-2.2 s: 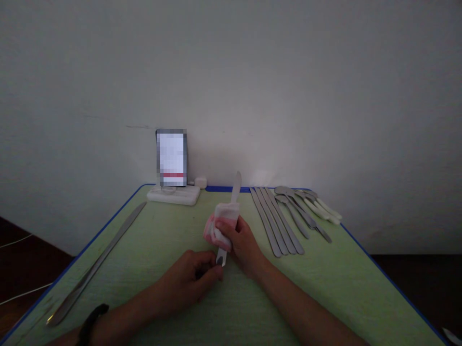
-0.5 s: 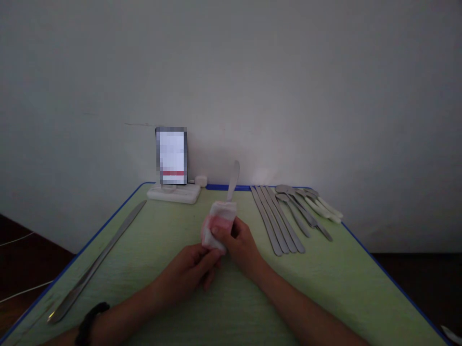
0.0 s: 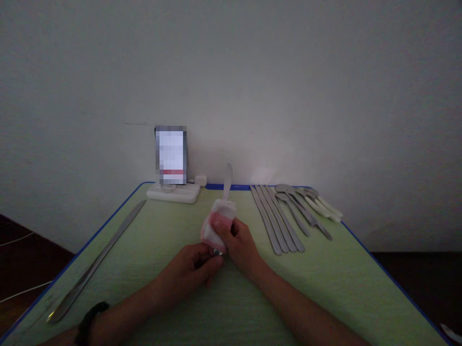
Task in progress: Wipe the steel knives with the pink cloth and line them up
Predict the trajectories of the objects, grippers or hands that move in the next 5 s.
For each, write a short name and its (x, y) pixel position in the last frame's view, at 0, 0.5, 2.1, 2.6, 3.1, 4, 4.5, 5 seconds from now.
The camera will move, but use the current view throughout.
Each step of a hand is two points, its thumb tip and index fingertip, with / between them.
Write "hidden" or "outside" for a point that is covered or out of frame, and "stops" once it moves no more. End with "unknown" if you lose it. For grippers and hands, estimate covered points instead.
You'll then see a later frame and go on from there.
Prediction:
steel table knife: (224, 211) (224, 210) (229, 231) (225, 228) (223, 235) (213, 248) stops
pink and white cloth: (218, 224) (217, 224) (234, 218) (221, 225) (235, 217) (226, 226) (236, 219) (222, 228)
left hand: (223, 258)/(213, 272) (219, 245)/(217, 267) (223, 258)/(214, 273) (219, 246)/(212, 268) (218, 250)/(208, 281) (223, 259)/(202, 281) (223, 265)/(202, 285) (223, 259)/(204, 281)
right hand: (215, 220)/(217, 230) (211, 226)/(214, 221) (241, 207)/(236, 214) (226, 211)/(218, 223) (241, 204)/(234, 223) (229, 216)/(228, 237) (246, 201)/(237, 226) (222, 217)/(226, 241)

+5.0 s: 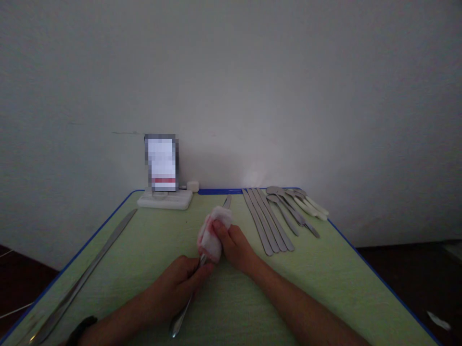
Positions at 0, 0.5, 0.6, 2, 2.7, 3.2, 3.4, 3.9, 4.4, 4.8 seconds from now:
steel table knife: (204, 256) (204, 257) (204, 257) (207, 257) (207, 257) (202, 265) (202, 265) (203, 264) (212, 252) (208, 244)
pink and white cloth: (214, 233) (213, 234) (213, 234) hidden (226, 220) (220, 225) (219, 225) (215, 229) (227, 217) (215, 230)
left hand: (215, 263)/(196, 286) (214, 262)/(197, 288) (213, 262)/(197, 288) (213, 269)/(195, 294) (215, 262)/(208, 282) (208, 256)/(200, 291) (207, 259)/(200, 291) (209, 264)/(204, 285) (208, 269)/(216, 268) (210, 251)/(207, 271)

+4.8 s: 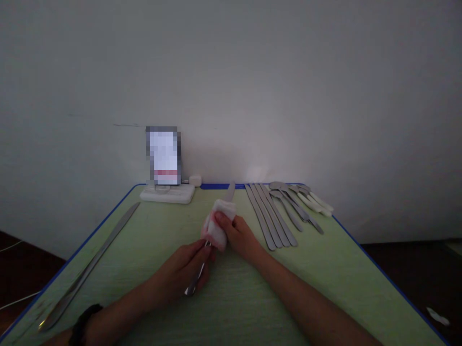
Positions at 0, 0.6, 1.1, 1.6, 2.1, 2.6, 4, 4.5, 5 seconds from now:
steel table knife: (211, 237) (212, 236) (217, 247) (211, 246) (212, 245) (217, 237) (221, 234) (226, 217) (225, 214)
pink and white cloth: (218, 224) (216, 223) (238, 209) (229, 215) (226, 214) (238, 203) (230, 207) (218, 218) (216, 221)
left hand: (213, 245)/(210, 264) (210, 246)/(210, 267) (217, 261)/(209, 285) (214, 254)/(206, 277) (214, 252)/(206, 276) (207, 243)/(220, 251) (216, 258)/(208, 276) (214, 254)/(208, 270) (214, 252)/(213, 264)
right hand: (217, 213)/(218, 229) (218, 214)/(216, 227) (249, 192)/(236, 198) (234, 200)/(225, 219) (231, 200)/(226, 220) (246, 193)/(242, 203) (235, 197)/(231, 203) (222, 211)/(222, 217) (220, 212)/(220, 220)

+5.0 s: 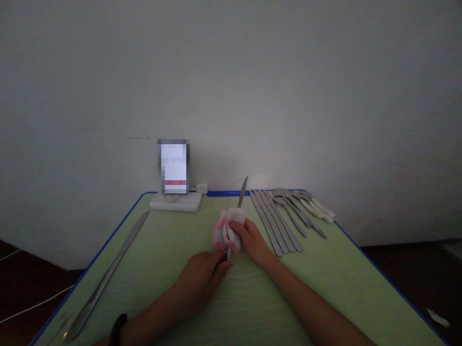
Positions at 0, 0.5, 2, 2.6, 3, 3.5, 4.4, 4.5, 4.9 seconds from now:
steel table knife: (235, 222) (236, 219) (225, 219) (237, 213) (239, 214) (241, 214) (238, 210) stops
left hand: (227, 259)/(226, 271) (231, 259)/(227, 269) (227, 261)/(221, 278) (225, 251)/(226, 264) (229, 255)/(225, 255) (219, 245)/(218, 259) (216, 241)/(212, 265) stops
right hand: (231, 220)/(231, 228) (230, 221)/(229, 229) (220, 232)/(222, 238) (230, 220)/(226, 226) (225, 231)/(224, 229) (227, 229)/(223, 229) (220, 232)/(220, 233) (223, 229)/(221, 231) (224, 225)/(223, 229)

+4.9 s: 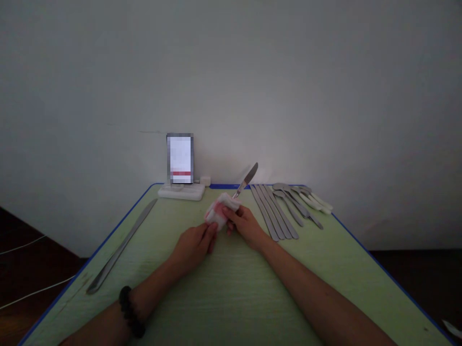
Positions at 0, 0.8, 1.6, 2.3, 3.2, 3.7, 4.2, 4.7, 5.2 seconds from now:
steel table knife: (234, 197) (241, 199) (240, 200) (242, 199) (238, 200) (234, 210) (228, 213) (229, 209) (228, 213)
pink and white cloth: (221, 210) (223, 211) (225, 211) (229, 208) (225, 212) (230, 209) (221, 215) stops
left hand: (216, 223)/(212, 246) (216, 224)/(214, 244) (218, 226)/(214, 244) (216, 226)/(218, 234) (220, 230)/(215, 241) (221, 234)/(212, 248) (223, 229)/(215, 255) (222, 227)/(213, 253) (223, 235)/(215, 253)
right hand: (223, 208)/(223, 214) (228, 210)/(229, 211) (229, 202)/(228, 210) (234, 198)/(231, 204) (227, 204)/(226, 213) (236, 195)/(235, 209) (223, 206)/(226, 218) (225, 206)/(225, 212) (225, 205)/(226, 217)

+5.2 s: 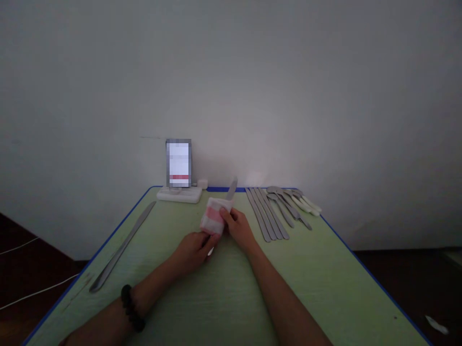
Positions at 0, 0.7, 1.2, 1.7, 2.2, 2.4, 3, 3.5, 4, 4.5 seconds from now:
pink and white cloth: (215, 216) (225, 208) (224, 209) (223, 212) (223, 212) (224, 212) (225, 212) (224, 211) (225, 207) (222, 210)
left hand: (218, 236)/(210, 253) (217, 235)/(219, 242) (211, 223)/(216, 238) (211, 223)/(215, 236) (216, 228)/(218, 242) (216, 229)/(220, 244) (220, 236)/(220, 246) (217, 233)/(215, 248) (216, 231)/(214, 244) (216, 231)/(214, 244)
right hand: (220, 209)/(221, 219) (231, 202)/(232, 211) (232, 208)/(228, 209) (229, 204)/(224, 211) (231, 202)/(224, 212) (232, 202)/(225, 209) (237, 200)/(226, 203) (229, 209)/(224, 205) (232, 206)/(229, 204) (232, 205)/(228, 208)

